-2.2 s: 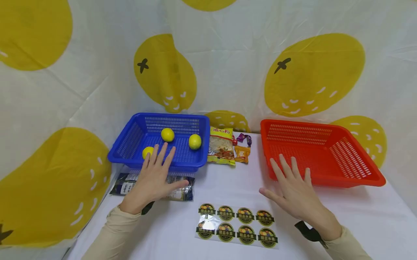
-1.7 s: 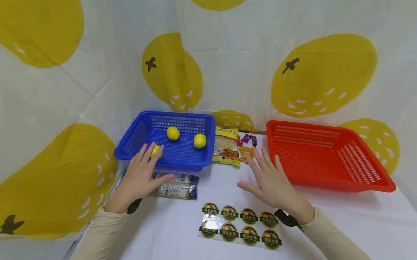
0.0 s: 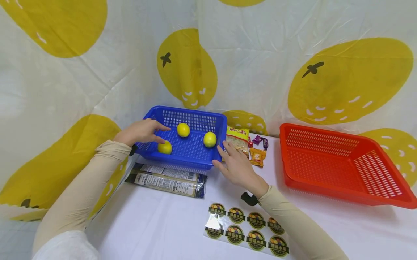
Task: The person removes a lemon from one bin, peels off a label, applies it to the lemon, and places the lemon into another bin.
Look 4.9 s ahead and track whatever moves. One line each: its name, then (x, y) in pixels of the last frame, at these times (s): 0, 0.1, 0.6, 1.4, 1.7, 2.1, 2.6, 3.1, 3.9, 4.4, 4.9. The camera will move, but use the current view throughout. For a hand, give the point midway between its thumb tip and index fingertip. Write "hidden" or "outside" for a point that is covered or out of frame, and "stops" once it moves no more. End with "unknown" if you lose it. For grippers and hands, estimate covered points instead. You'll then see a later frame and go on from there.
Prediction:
yellow lemon: (165, 147) (165, 147) (165, 147) (165, 148) (166, 148) (166, 149) (167, 149) (168, 143) (173, 132) (190, 143) (218, 164)
left hand: (172, 136) (172, 137) (171, 142) (171, 149) (171, 149) (171, 150) (173, 150) (174, 144) (179, 133) (196, 146) (223, 167)

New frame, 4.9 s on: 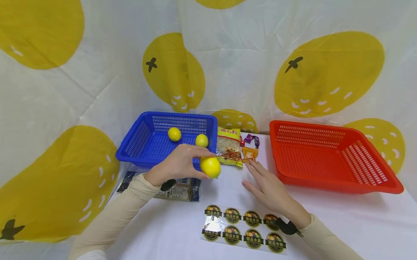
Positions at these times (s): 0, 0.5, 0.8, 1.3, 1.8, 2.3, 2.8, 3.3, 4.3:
yellow lemon: (210, 167) (230, 179) (234, 181) (238, 185) (239, 181) stops
left hand: (217, 169) (237, 181) (242, 183) (246, 187) (247, 185) (244, 185) (241, 181) stops

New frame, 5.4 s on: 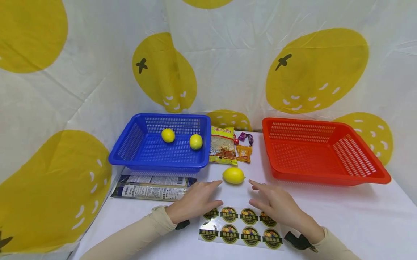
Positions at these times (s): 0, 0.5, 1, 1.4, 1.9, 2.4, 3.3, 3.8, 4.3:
left hand: (226, 193) (220, 202) (218, 206) (215, 209) (216, 210) (216, 211) (223, 210) (230, 211) (229, 211)
right hand: (253, 193) (239, 205) (236, 211) (237, 214) (237, 215) (238, 215) (238, 214) (238, 214) (240, 209)

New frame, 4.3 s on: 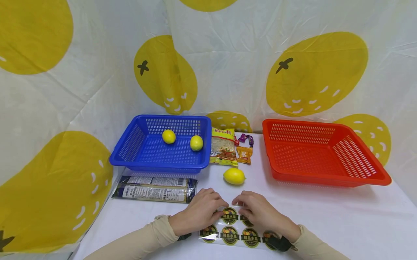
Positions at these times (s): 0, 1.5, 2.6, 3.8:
round black and gold sticker: (229, 216) (231, 218) (232, 218) (226, 208)
right hand: (240, 210) (241, 211) (241, 210) (241, 177)

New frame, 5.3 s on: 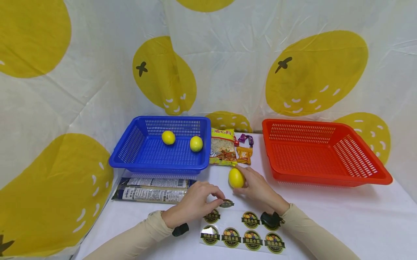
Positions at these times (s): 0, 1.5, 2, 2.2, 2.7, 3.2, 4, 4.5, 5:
round black and gold sticker: (226, 204) (239, 182) stops
left hand: (228, 202) (241, 180) (241, 178) (241, 178) (242, 176) (241, 178) (241, 177) (243, 180) (242, 181)
right hand: (239, 179) (239, 188) (239, 188) (239, 188) (239, 187) (238, 183) (244, 179) stops

